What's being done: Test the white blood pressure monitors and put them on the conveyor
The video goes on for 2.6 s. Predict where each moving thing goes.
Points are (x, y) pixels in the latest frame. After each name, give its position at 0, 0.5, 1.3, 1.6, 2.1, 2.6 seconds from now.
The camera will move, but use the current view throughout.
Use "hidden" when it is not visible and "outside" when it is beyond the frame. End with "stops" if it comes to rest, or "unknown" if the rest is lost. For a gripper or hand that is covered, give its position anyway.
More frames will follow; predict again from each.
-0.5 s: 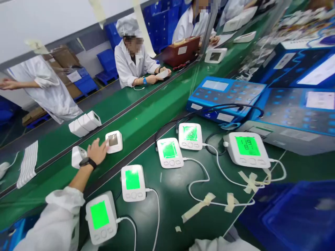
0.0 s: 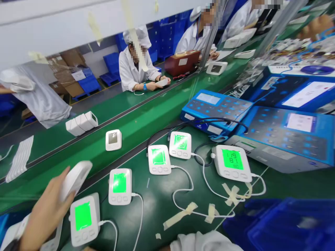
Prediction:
white blood pressure monitor with unlit screen: (66, 206) outside outside outside (53, 246) (52, 231)

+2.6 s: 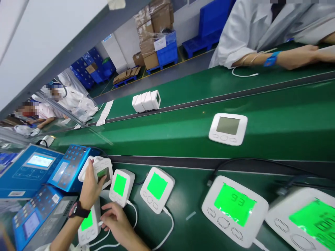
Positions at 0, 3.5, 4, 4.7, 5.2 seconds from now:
stack of white blood pressure monitors: (92, 168) hidden outside (177, 240) (175, 92)

